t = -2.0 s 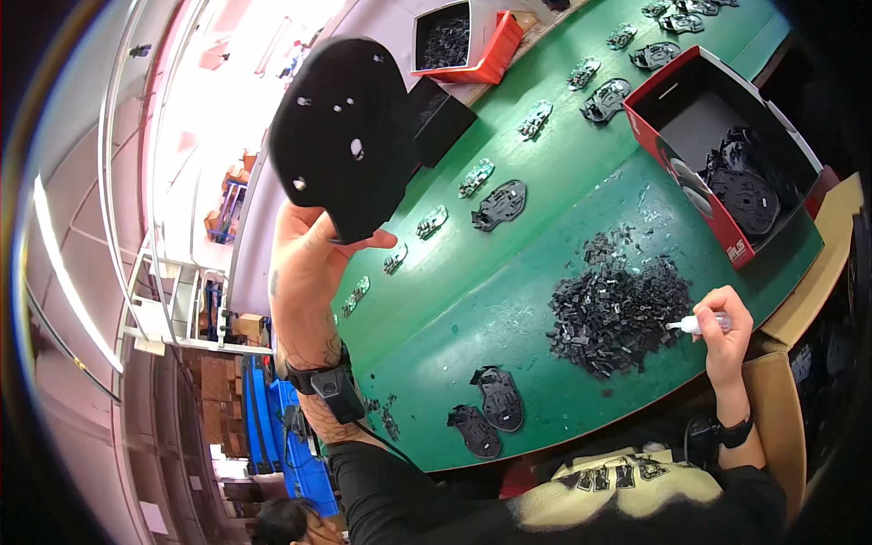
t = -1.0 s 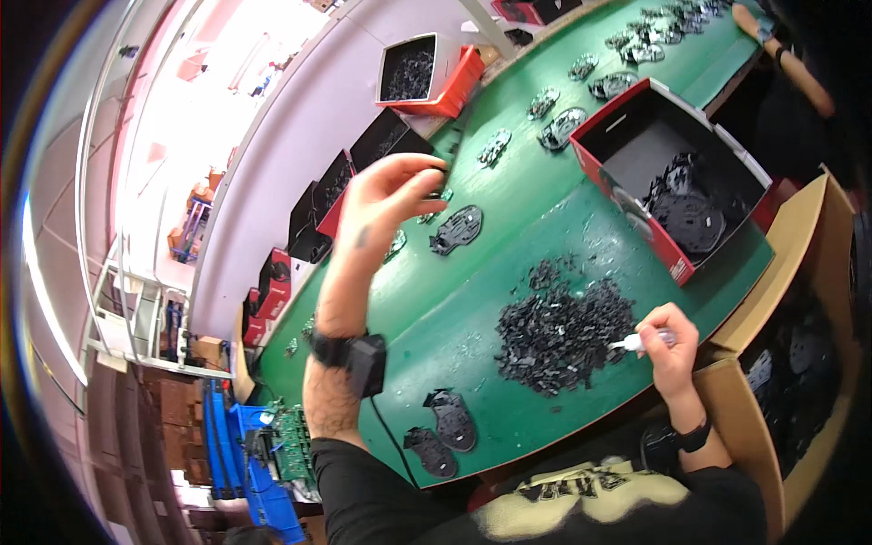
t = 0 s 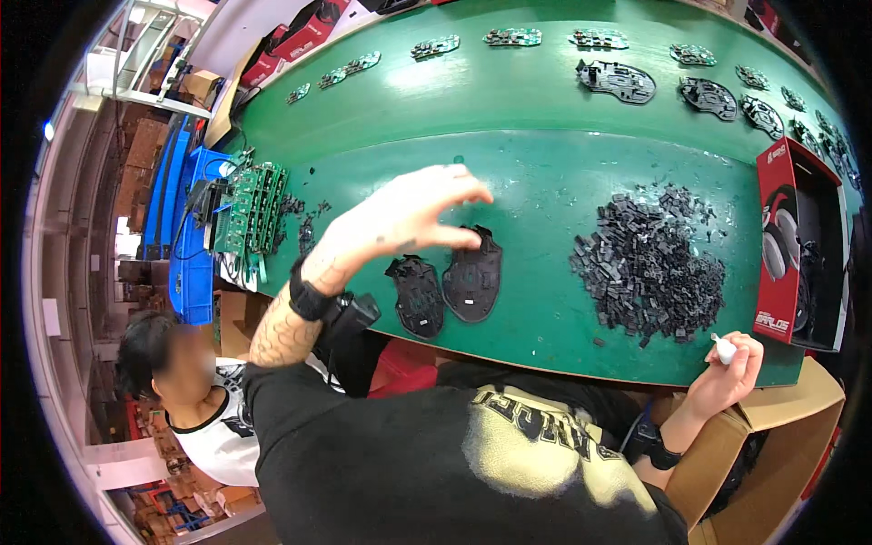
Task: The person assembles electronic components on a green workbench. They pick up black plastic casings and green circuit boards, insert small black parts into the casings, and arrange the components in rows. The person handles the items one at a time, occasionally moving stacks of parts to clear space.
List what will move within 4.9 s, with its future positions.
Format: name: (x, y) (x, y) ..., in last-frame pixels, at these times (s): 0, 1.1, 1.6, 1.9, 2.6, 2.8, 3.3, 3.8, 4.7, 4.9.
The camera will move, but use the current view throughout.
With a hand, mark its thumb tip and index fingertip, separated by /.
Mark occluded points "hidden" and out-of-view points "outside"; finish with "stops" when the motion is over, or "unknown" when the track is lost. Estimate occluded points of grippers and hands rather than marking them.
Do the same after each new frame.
small white glue bottle: (725, 350) (723, 344) (716, 343) (718, 334) (727, 343) (725, 341) (721, 345) (720, 344) (667, 278) (578, 220)
black plastic mouse casing: (471, 277) (341, 152) (522, 74) (537, 65) (549, 59) stops
black plastic mouse casing: (417, 296) (417, 296) (417, 296) (417, 296) (423, 295) (436, 264) (410, 244) (448, 174) (507, 248) (513, 249)
left hand: (477, 243)/(488, 199) (361, 49)/(444, 43) (491, 71)/(482, 66) (519, 62)/(492, 58) (420, 279)/(414, 248) (420, 233)/(418, 205) (456, 181)/(475, 139) (471, 131)/(490, 100) (493, 225)/(488, 186) (492, 249)/(488, 220)
right hand: (746, 347)/(735, 344) (744, 343)/(734, 339) (737, 339)/(728, 339) (740, 331)/(729, 332) (746, 340)/(736, 336) (746, 339)/(737, 337) (742, 340)/(732, 340) (740, 341)/(731, 338) (661, 289)/(669, 258) (582, 237)/(579, 205)

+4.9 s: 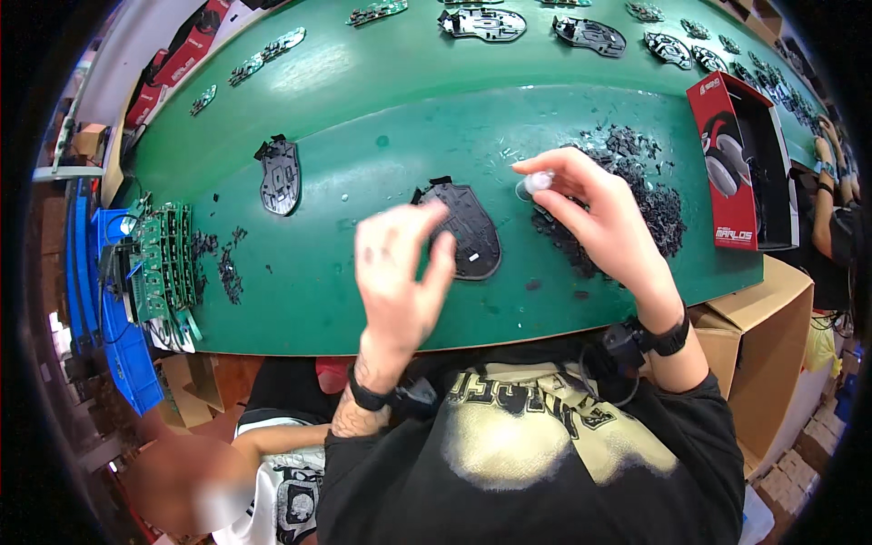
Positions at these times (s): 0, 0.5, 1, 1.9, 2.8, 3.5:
small white glue bottle: (535, 184) (516, 186) (516, 186) (516, 186) (516, 186) (685, 109)
black plastic mouse casing: (462, 230) (462, 230) (458, 241) (499, 298) (436, 157) (448, 40)
left hand: (444, 236)/(436, 205) (437, 241)/(410, 195) (438, 227)/(414, 200) (490, 289)/(477, 242) (393, 134)/(369, 112) outside
right hand: (542, 200)/(532, 167) (557, 293)/(552, 273) (533, 296)/(536, 284) (518, 298)/(511, 270) (550, 215)/(562, 141) (675, 113)/(686, 103)

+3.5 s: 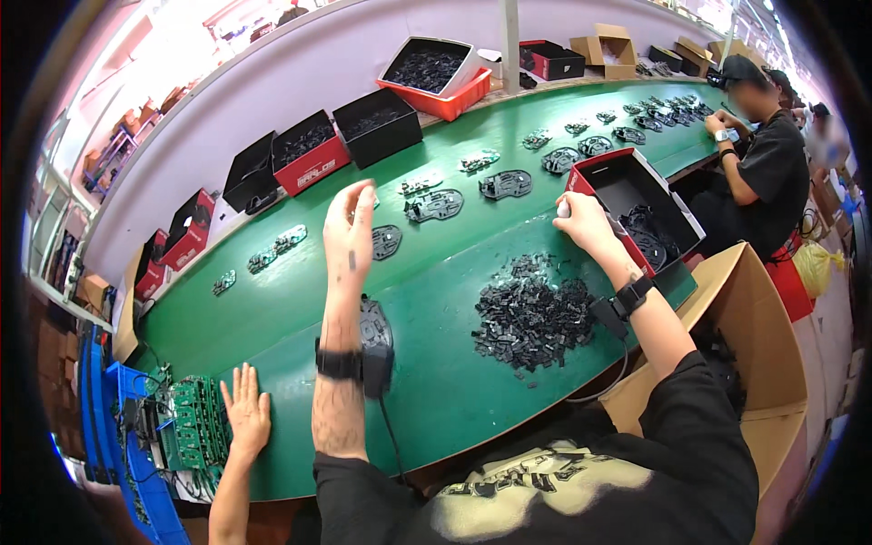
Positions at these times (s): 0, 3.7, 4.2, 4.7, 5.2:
left hand: (369, 191)/(370, 183) (196, 322)/(195, 318) (226, 282)/(227, 261) outside (295, 501)/(287, 489)
right hand: (556, 218)/(562, 204) (752, 235)/(759, 320) (483, 394)/(472, 394) (472, 399)/(460, 401) (468, 402)/(458, 404)

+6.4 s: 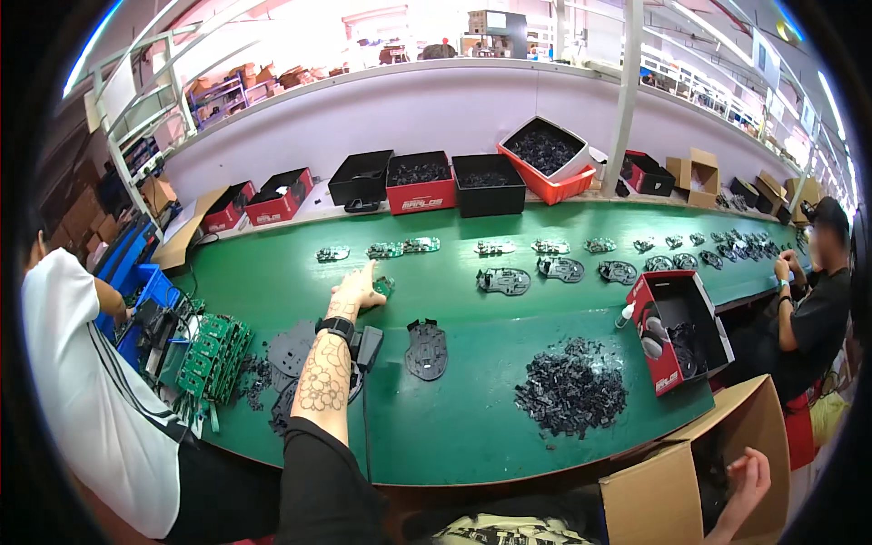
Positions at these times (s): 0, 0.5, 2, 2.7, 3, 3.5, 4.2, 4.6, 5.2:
green circuit boards: (380, 287) (288, 255) (306, 262) stops
stack of black mouse casings: hidden hidden hidden (703, 471) (699, 490) (702, 482) (720, 478) (755, 489) (547, 429)
left hand: (381, 303)/(371, 264) (290, 274)/(281, 262) (357, 280)/(330, 273) (445, 314)/(450, 292) (518, 415)/(538, 390) (547, 417)/(549, 401) (558, 457)/(524, 392) (580, 434)/(555, 369) (455, 408)/(434, 372)
right hand: (754, 458)/(748, 451) (761, 463)/(755, 459) (717, 499)/(715, 503) (703, 480)/(715, 484) (699, 489)/(723, 499) (687, 483)/(722, 481) (712, 493)/(732, 469) (762, 488)/(775, 475) (570, 447)/(578, 376)

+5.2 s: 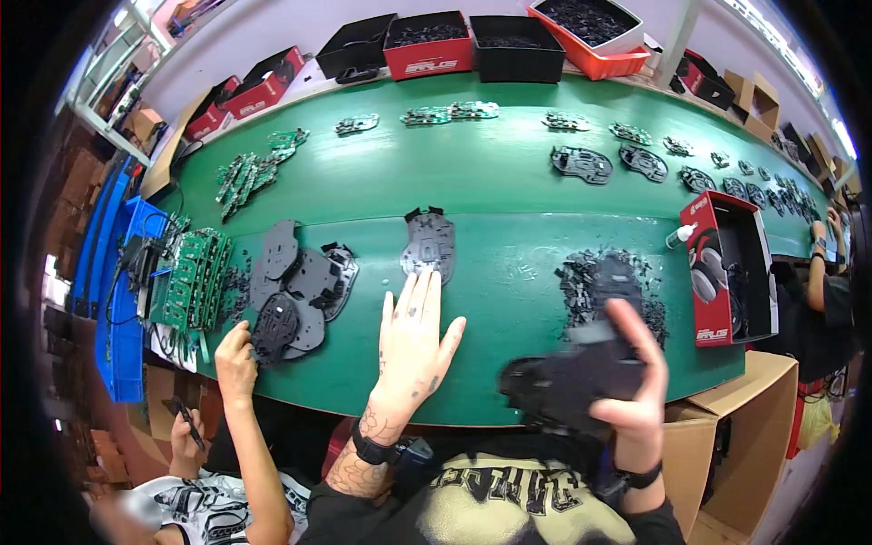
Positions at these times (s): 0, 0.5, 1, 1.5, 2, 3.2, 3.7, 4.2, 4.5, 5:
stack of black mouse casings: (572, 381) (494, 360) (500, 335) (495, 344) (477, 352) stops
black plastic mouse casing: hidden hidden (583, 265) (617, 261) (546, 415) (582, 364) (540, 367) (471, 338) (551, 455) (546, 392)
black plastic mouse casing: hidden hidden hidden hidden hidden hidden hidden (581, 388) (582, 436) (551, 380)
black plastic mouse casing: hidden hidden (531, 314) (549, 282) stops
left hand: (458, 322)/(433, 274) (482, 389)/(450, 307) (482, 339)/(450, 294) (498, 358)/(503, 322) (534, 407)/(538, 382) (570, 362)/(568, 311) (520, 362)/(508, 297) (456, 353)/(471, 348) (560, 447)/(564, 434) (534, 381)/(551, 380)
right hand: (597, 414)/(620, 309) (506, 382)/(518, 306) (557, 321)/(576, 274) (598, 309)/(624, 270) (658, 346)/(662, 337) (598, 398)/(606, 390) (572, 401)/(591, 392) (600, 411)/(613, 396) (606, 424)/(613, 407) (663, 347)/(666, 343)

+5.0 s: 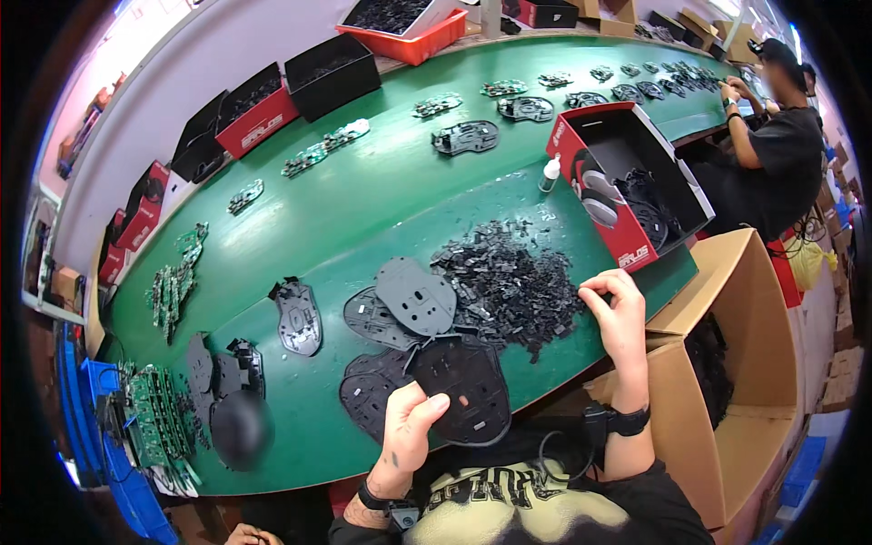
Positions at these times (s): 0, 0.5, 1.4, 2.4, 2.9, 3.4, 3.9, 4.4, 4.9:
black plastic mouse casing: (461, 402) (467, 391) (476, 387) (478, 390) (367, 396) (395, 383) (461, 378) (400, 357) (424, 370)
black plastic mouse casing: (461, 388) (466, 379) (475, 375) (478, 380) (365, 386) (394, 379) hidden hidden hidden
black plastic mouse casing: (416, 296) (416, 296) (416, 296) (416, 296) (406, 290) (476, 293) (461, 363) (398, 346) (424, 360)
left hand: (440, 399)/(462, 387) (467, 388)/(475, 368) (474, 378)/(480, 366) (480, 388)/(484, 376) (363, 401)/(365, 379) (393, 390)/(398, 379) (458, 394)/(461, 356) (400, 372)/(393, 339) (432, 378)/(424, 348)
right hand: (587, 292)/(589, 287) (558, 350)/(559, 339) (521, 397)/(517, 387) (505, 401)/(513, 389) (420, 332)/(429, 285) (511, 319)/(520, 304) (500, 385)/(511, 387) (578, 306)/(580, 299) (588, 305)/(589, 306)

